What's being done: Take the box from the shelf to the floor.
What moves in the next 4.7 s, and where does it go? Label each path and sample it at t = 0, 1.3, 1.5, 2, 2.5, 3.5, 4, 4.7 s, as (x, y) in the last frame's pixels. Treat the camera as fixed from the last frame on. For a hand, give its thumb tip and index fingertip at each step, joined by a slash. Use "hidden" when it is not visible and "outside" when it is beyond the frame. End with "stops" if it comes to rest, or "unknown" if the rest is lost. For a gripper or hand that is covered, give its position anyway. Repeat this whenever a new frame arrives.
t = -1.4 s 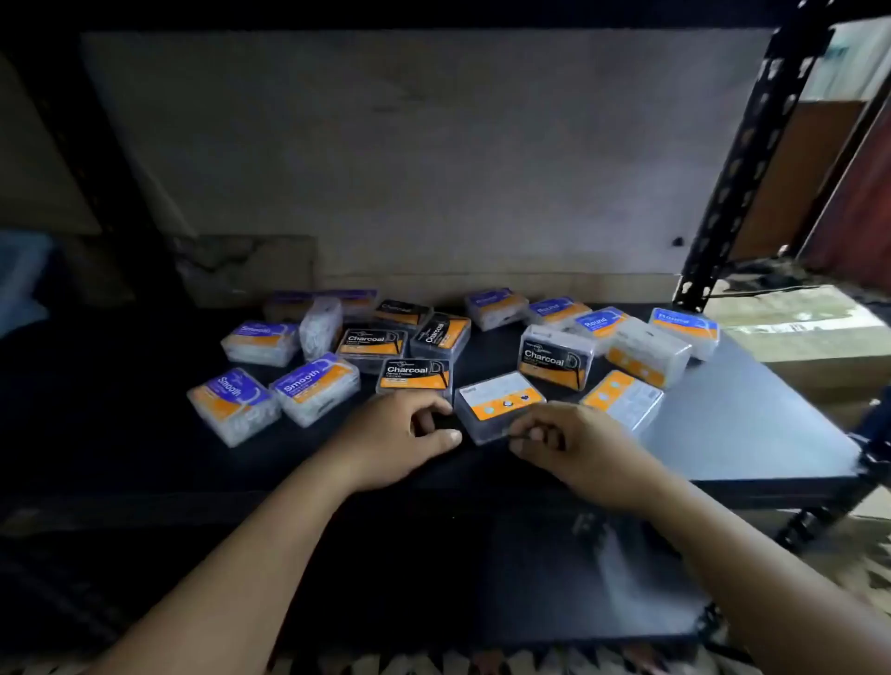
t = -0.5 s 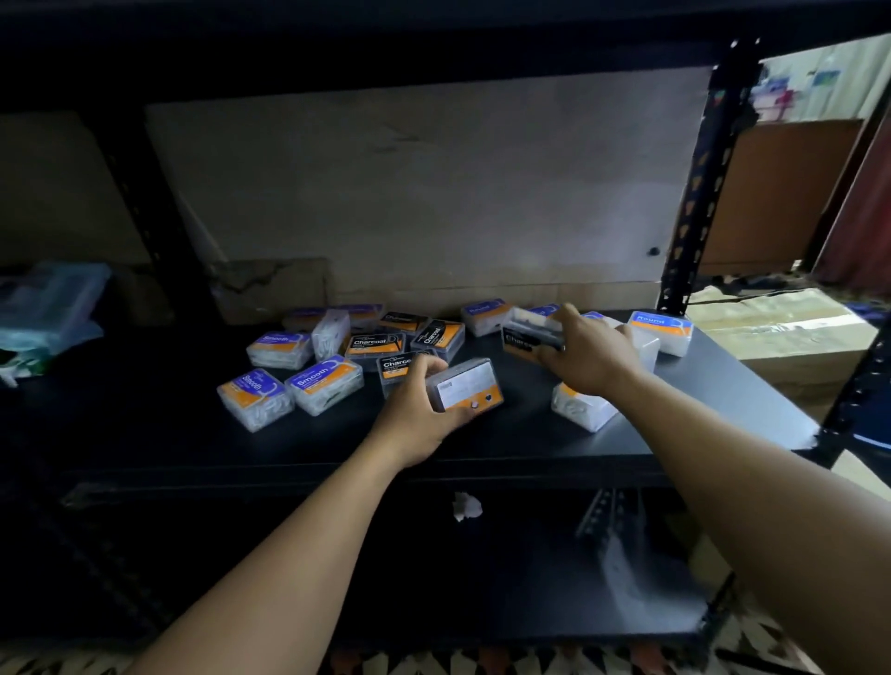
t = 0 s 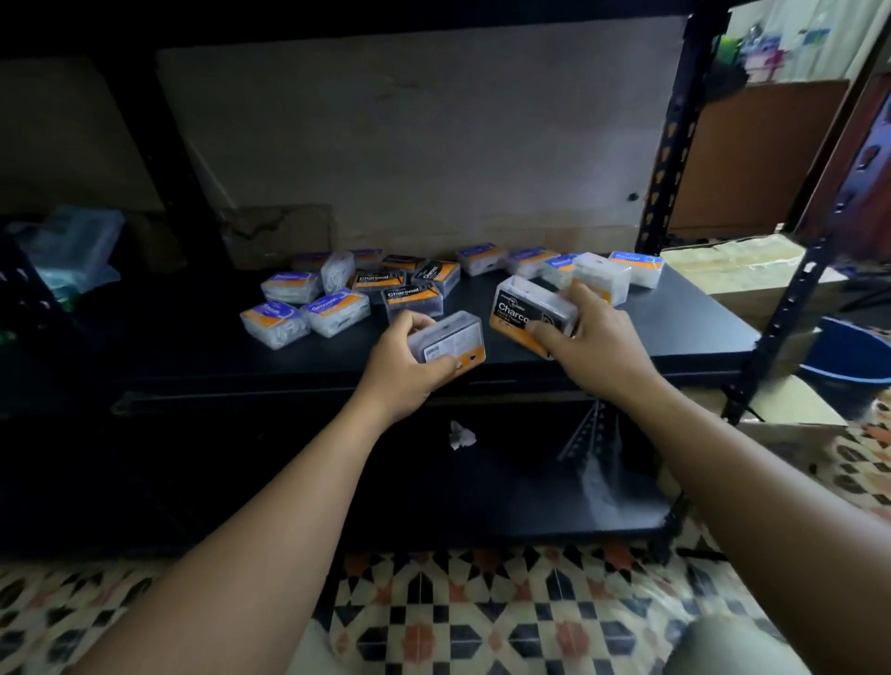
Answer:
black Charcoal floss pick box: (450, 344) (446, 618) (446, 634) stops
black Charcoal floss pick box: (533, 315) (509, 607) (506, 620) (486, 636) stops
black Charcoal floss pick box: (412, 301) (412, 301) (412, 301) (412, 301) (412, 301) (412, 301) (420, 302) (443, 343)
white and orange floss pick box: (569, 316) (569, 316) (569, 316) (569, 316) (569, 316) (551, 309) (542, 306) (535, 358)
left hand: (452, 362)/(437, 339) (449, 619)/(434, 615) (450, 628)/(431, 628) (460, 565)/(446, 559) (455, 414)/(439, 397) (417, 290)/(384, 288) (434, 309)/(398, 284) (452, 367)/(438, 327)
right hand: (532, 322)/(550, 306) (517, 613)/(525, 596) (515, 623)/(523, 614) (507, 573)/(508, 557) (471, 410)/(471, 390) (517, 300)/(529, 281) (515, 323)/(544, 283) (510, 384)/(520, 332)

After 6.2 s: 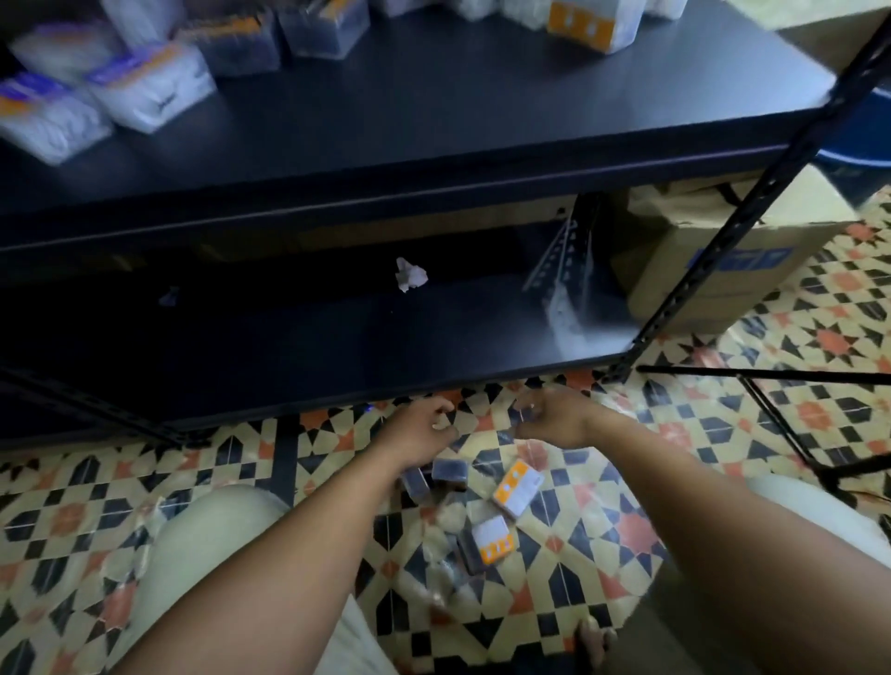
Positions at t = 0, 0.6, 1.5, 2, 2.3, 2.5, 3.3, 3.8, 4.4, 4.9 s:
pair of white, blue and orange floss pick boxes: (607, 17) (607, 17) (607, 17) outside outside outside outside (626, 5) outside (631, 10)
left hand: (459, 431)/(456, 411) (488, 172)/(475, 152) (511, 36)/(490, 23) outside (536, 17)/outside outside (531, 42)/outside (517, 70)/outside (493, 44)/outside (498, 84)/outside
right hand: (509, 432)/(514, 411) (526, 159)/(523, 135) (595, 9)/outside outside outside outside (618, 7)/outside (613, 36)/(641, 24) (600, 56)/outside (604, 72)/outside

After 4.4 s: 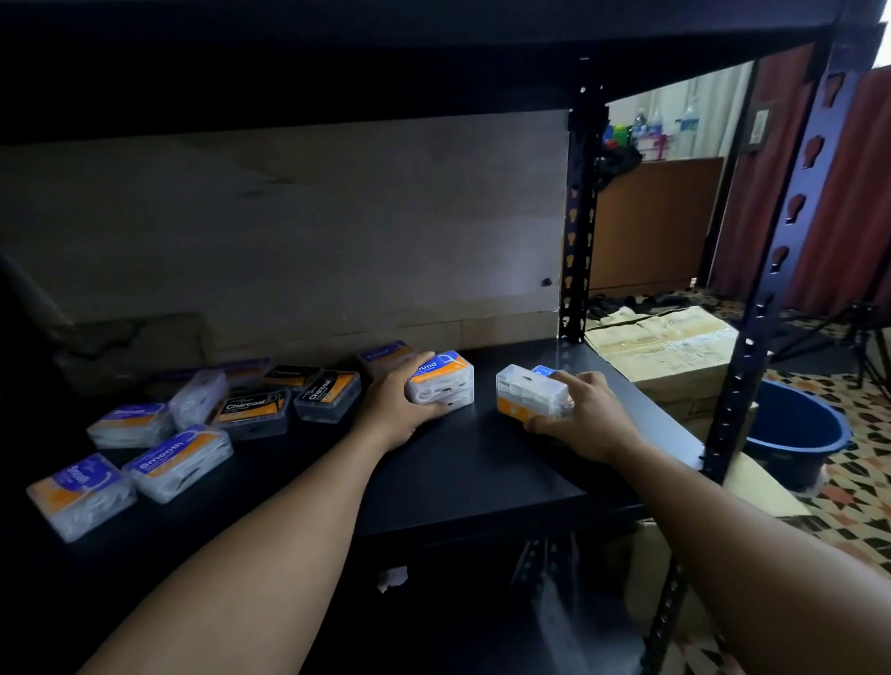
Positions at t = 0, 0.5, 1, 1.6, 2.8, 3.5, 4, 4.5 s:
pair of white, blue and orange floss pick boxes: (533, 394) (534, 414) (558, 562) outside outside stops
pair of blue Round floss pick boxes: (441, 381) (441, 426) (436, 580) outside outside stops
left hand: (448, 412)/(432, 359) (447, 459)/(426, 392) (455, 632)/(424, 522) outside outside (313, 470)/(300, 441) (294, 408)/(274, 394) (303, 408)/(286, 388)
right hand: (526, 424)/(549, 371) (527, 444)/(553, 387) (531, 599)/(563, 522) outside outside (394, 470)/(404, 450) (397, 398)/(404, 374) (382, 375)/(397, 345)

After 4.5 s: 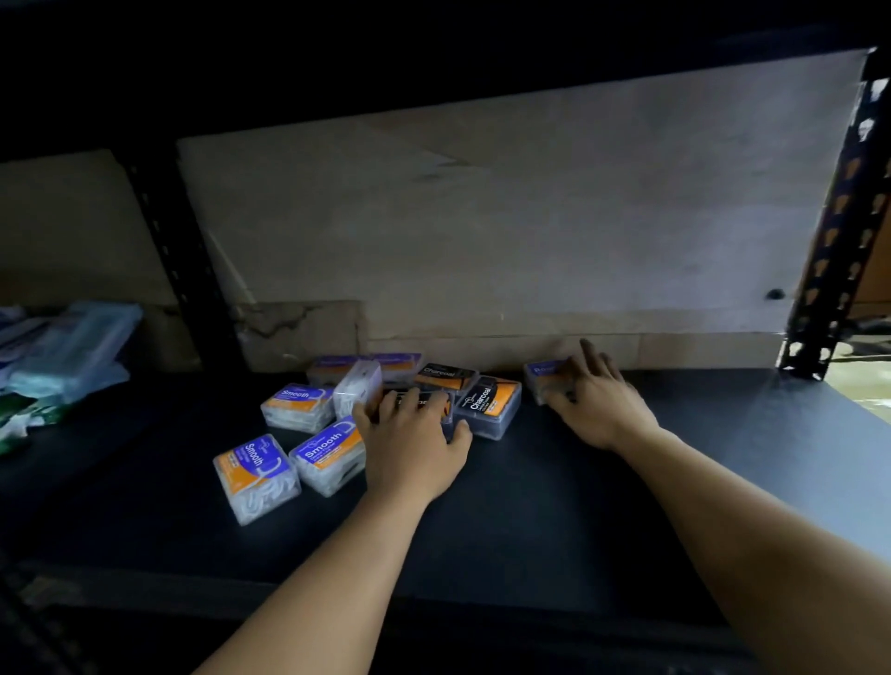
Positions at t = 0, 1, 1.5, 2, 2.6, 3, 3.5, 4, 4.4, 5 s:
blue Round floss pick box: (551, 379) (608, 411) (607, 411) (616, 437) outside outside outside outside outside outside
pair of black Charcoal floss pick boxes: (486, 405) (493, 397) (512, 390) (502, 448) outside outside outside outside outside outside
left hand: (462, 419)/(441, 392) (500, 406)/(472, 385) (520, 421)/(507, 376) (507, 483)/(492, 426) outside/(490, 649) outside outside outside outside outside
right hand: (547, 390)/(562, 356) (610, 430)/(619, 386) (609, 433)/(615, 391) (621, 464)/(621, 423) outside outside outside outside outside outside

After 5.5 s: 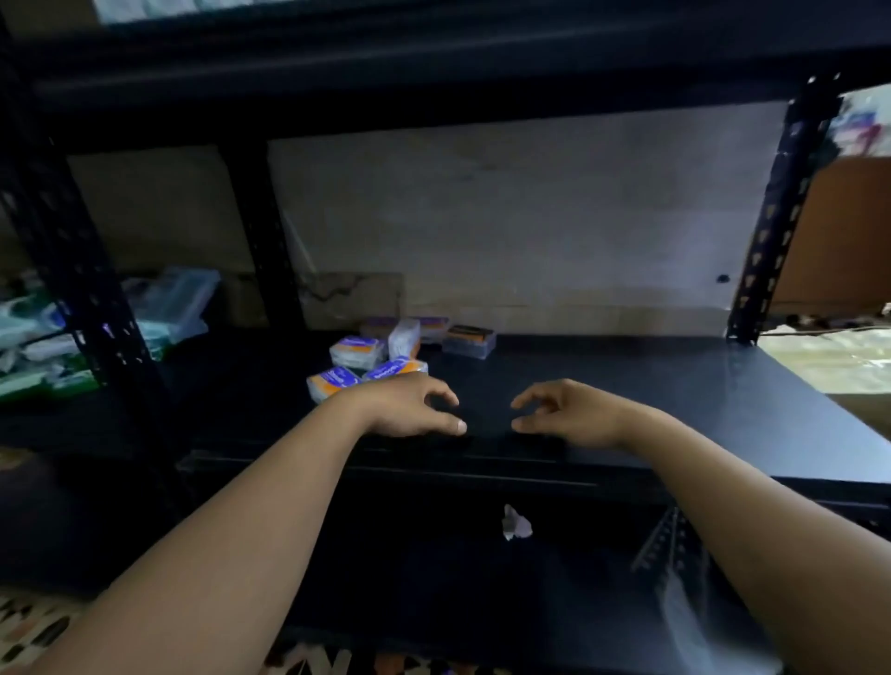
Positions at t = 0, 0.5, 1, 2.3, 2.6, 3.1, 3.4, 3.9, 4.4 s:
black Charcoal floss pick box: (469, 341) (469, 341) (468, 338) (488, 348) (487, 348) (486, 347) (489, 360) (524, 426) (529, 620)
pair of purple Smooth floss pick boxes: (397, 370) (397, 370) (398, 370) (419, 348) (418, 344) (430, 362) (426, 381) (419, 447) (394, 623)
left hand: (468, 427)/(457, 404) (402, 378)/(393, 355) (394, 366)/(373, 364) (424, 363)/(404, 318) (426, 358)/(407, 324) (437, 379)/(417, 338) (433, 405)/(415, 357) (432, 483)/(405, 419) (414, 654)/(387, 591)
right hand: (512, 425)/(511, 410) (485, 396)/(487, 383) (474, 337)/(494, 332) (485, 363)/(497, 331) (488, 362)/(500, 329) (490, 362)/(489, 322) (501, 385)/(494, 338) (537, 465)/(531, 399) (536, 663)/(526, 592)

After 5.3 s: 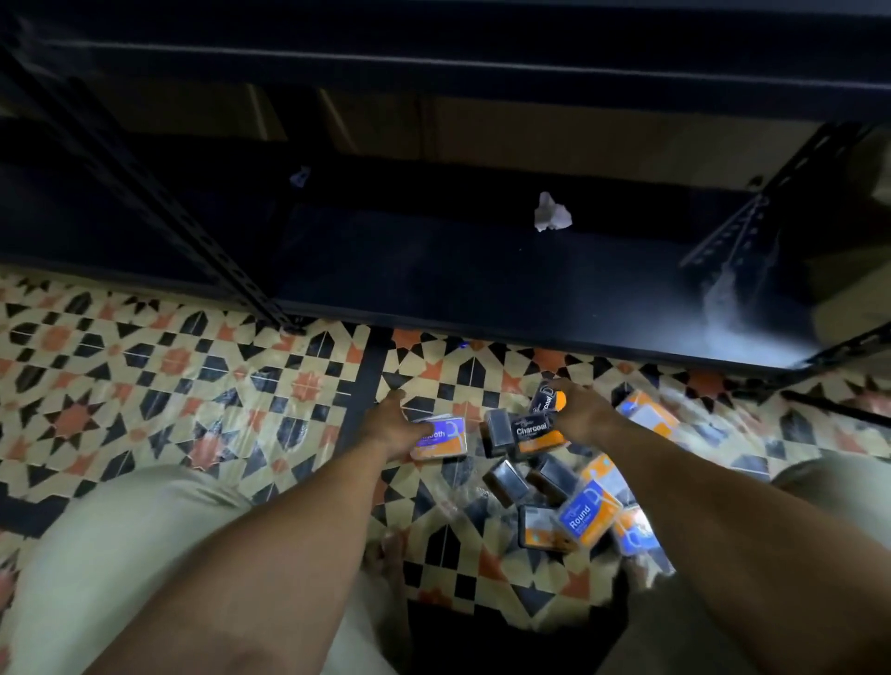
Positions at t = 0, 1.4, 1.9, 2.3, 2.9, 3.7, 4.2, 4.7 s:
purple Smooth floss pick box: outside outside outside outside outside (278, 315) (314, 414) (359, 442)
purple Smooth floss pick box: outside outside outside outside outside (435, 306) (409, 380) (414, 400)
left hand: (433, 426)/(403, 391) outside outside outside outside (277, 318)/(274, 291) (302, 419)/(303, 393) (343, 434)/(339, 408)
right hand: (543, 416)/(539, 389) outside outside outside outside (444, 331)/(438, 277) (423, 392)/(412, 358) (431, 387)/(416, 364)

